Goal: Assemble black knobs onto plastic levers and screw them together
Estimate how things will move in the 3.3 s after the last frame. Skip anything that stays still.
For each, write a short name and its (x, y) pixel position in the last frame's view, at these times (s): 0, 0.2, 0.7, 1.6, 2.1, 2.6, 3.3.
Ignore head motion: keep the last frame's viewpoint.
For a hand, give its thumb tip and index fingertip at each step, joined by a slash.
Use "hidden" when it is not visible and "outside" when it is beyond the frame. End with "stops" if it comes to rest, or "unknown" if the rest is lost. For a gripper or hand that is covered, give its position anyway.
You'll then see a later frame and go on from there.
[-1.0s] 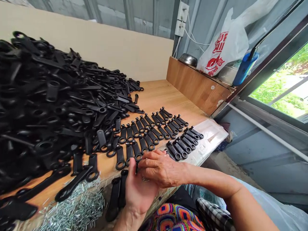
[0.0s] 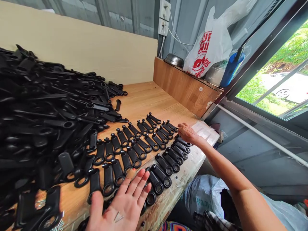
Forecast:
small handful of silver screws: (118, 217) (117, 220) (120, 219) (127, 218) (119, 221) (118, 223) hidden
left hand: (99, 190)/(133, 171) (98, 192)/(133, 170) (101, 197)/(133, 186) (111, 192)/(138, 179) (99, 192)/(136, 172) (96, 196)/(134, 172) (108, 198)/(139, 184)
right hand: (179, 133)/(178, 135) (179, 132)/(179, 135) (133, 219)/(118, 227) (145, 192)/(144, 193) (179, 138)/(179, 140) (178, 137)/(178, 139) outside

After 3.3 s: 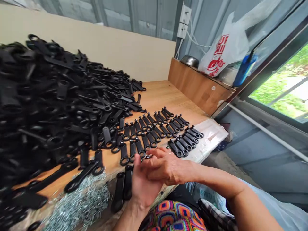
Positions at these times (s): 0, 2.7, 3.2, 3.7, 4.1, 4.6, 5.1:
small handful of silver screws: hidden hidden hidden hidden hidden (71, 218) outside

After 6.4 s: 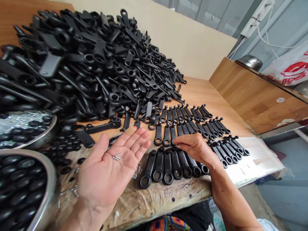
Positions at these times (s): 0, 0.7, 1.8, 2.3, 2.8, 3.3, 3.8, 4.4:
small handful of silver screws: (116, 157) (118, 158) (123, 157) (119, 156) (116, 156) (112, 156) (113, 156) (116, 156)
left hand: (108, 136)/(134, 127) (108, 135)/(135, 127) (109, 135)/(139, 128) (118, 138)/(139, 136) (124, 139)/(146, 135) (91, 133)/(128, 124) (95, 132)/(130, 125) (98, 132)/(132, 125)
right hand: (178, 145)/(172, 144) (174, 148)/(169, 146) (148, 162)/(136, 170) (132, 157)/(131, 163) (138, 158)/(141, 159) (157, 142)/(159, 148) (162, 150)/(161, 150) (165, 149)/(160, 149)

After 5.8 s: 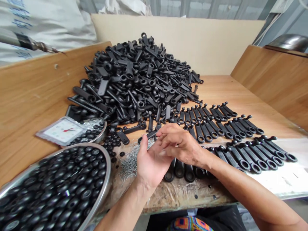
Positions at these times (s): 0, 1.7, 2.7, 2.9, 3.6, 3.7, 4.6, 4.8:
left hand: (150, 136)/(166, 132) (122, 133)/(134, 127) unknown
right hand: (164, 148)/(161, 153) (184, 141)/(188, 143) (292, 147)/(285, 141) (285, 149)/(278, 145) (285, 154)/(278, 150) (272, 163)/(264, 159) (219, 176)/(212, 174) (218, 178)/(210, 173)

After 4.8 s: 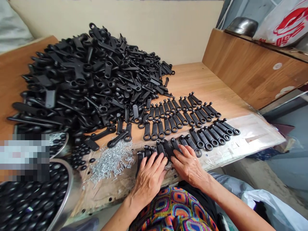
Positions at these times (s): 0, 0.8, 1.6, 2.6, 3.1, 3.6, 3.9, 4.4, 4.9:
left hand: (163, 170)/(168, 159) (167, 173)/(171, 160) (201, 169)/(201, 161) (212, 165)/(221, 145) (216, 168)/(219, 142) (215, 168)/(219, 142) (216, 168)/(219, 143) (212, 149)/(218, 143) (211, 150)/(218, 144)
right hand: (176, 163)/(171, 160) (201, 154)/(199, 150) (206, 152)/(201, 154) (282, 128)/(279, 127) outside unknown

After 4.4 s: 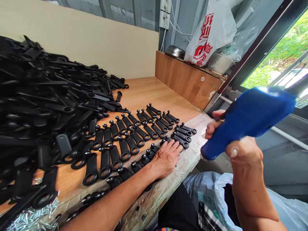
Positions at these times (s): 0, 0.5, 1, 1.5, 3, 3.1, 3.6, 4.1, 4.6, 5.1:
blue electric screwdriver: (245, 121) (254, 119) (200, 92) (195, 93) (180, 102) (183, 102) (198, 98) (194, 99) (186, 101) (173, 108)
right hand: (229, 150)/(217, 112) (216, 158)/(207, 116) (181, 111)/(180, 109) (177, 115)/(174, 114) (158, 129)/(162, 119) (161, 127)/(165, 120) (175, 127)/(169, 115) (169, 128)/(167, 113) (155, 133)/(164, 131) (169, 125)/(165, 118)

